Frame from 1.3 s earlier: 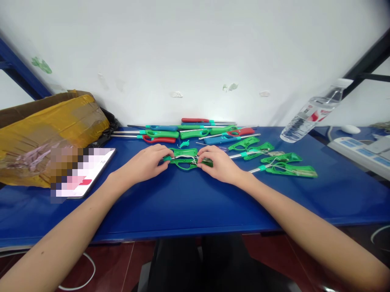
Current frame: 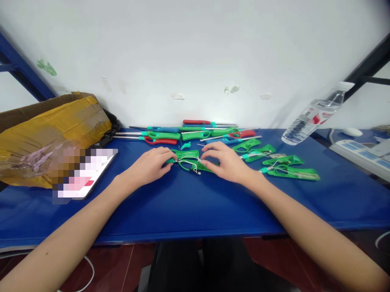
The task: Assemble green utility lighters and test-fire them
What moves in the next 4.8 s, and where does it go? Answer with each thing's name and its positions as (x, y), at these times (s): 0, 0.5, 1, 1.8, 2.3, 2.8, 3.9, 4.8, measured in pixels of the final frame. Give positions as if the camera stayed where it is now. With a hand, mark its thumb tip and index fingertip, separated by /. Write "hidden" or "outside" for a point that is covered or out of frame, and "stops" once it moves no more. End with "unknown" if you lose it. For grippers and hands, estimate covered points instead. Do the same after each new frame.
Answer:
left hand: (171, 163)/(176, 161) (172, 164)/(177, 163) (173, 165)/(179, 164) (174, 165)/(179, 165) (174, 165)/(179, 165) (186, 165)/(190, 158) (194, 165)/(195, 162) (195, 166)/(197, 163)
right hand: (203, 162)/(201, 162) (209, 164)/(206, 164) (208, 163)/(203, 162) (208, 158)/(203, 158) (207, 160)/(202, 162) (205, 154)/(201, 163) (203, 160)/(200, 159) (204, 160)/(201, 160)

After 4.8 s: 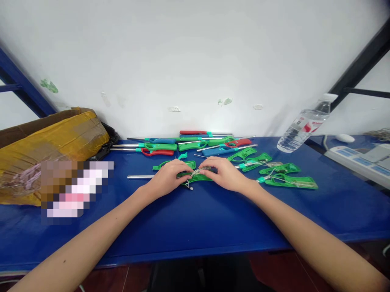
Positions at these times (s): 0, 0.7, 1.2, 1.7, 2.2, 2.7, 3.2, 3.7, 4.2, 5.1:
open green utility lighter with exposed wires: (190, 177) (190, 178) (190, 178) (191, 180) (191, 180) (191, 180) (189, 179) (182, 180) stops
left hand: (192, 177)/(194, 174) (192, 176)/(194, 176) (192, 177)/(193, 177) (191, 178)/(195, 177) (193, 191)/(196, 179) (193, 191)/(197, 180) (181, 193)/(186, 175) (171, 182)/(173, 177) (170, 180)/(174, 177) (173, 178)/(178, 175)
right hand: (200, 172)/(198, 171) (203, 176)/(202, 177) (206, 178)/(204, 179) (206, 178)/(203, 180) (206, 177)/(204, 178) (207, 178)/(203, 179) (203, 182)/(198, 179) (192, 197)/(193, 190) (193, 188)/(194, 190) (197, 178)/(196, 181)

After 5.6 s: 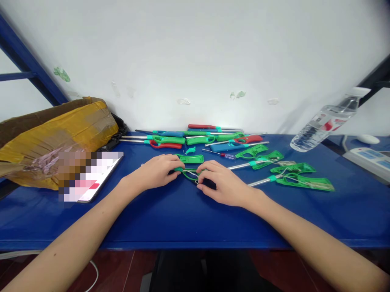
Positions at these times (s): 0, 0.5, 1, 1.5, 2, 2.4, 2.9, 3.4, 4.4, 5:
left hand: (179, 172)/(184, 170) (183, 173)/(187, 171) (184, 172)/(188, 172) (184, 173)/(189, 172) (185, 174)/(190, 172) (187, 176)/(190, 173) stops
right hand: (199, 186)/(200, 187) (199, 171)/(196, 173) (199, 169)/(197, 171) (199, 170)/(195, 172) (200, 170)/(193, 171) (197, 176)/(193, 174) (196, 176)/(194, 173) (199, 178)/(196, 173) (201, 172)/(202, 174) (203, 170)/(204, 174)

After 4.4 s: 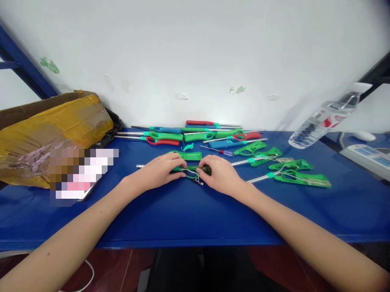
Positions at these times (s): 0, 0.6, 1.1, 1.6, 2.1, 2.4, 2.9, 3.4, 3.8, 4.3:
left hand: (185, 175)/(186, 171) (186, 174)/(186, 171) (187, 174)/(183, 171) (184, 168)/(181, 170) (184, 165)/(182, 169) (185, 164)/(183, 169) (184, 164)/(183, 169) (187, 168)/(184, 170) (186, 164)/(184, 169) (185, 168)/(185, 171)

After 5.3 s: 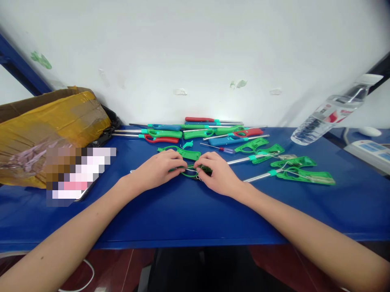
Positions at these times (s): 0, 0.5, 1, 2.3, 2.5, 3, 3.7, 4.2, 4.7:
right hand: (199, 169)/(193, 170) (198, 170)/(193, 170) (196, 171)/(194, 175) (196, 173)/(192, 171) (194, 176)/(192, 174) stops

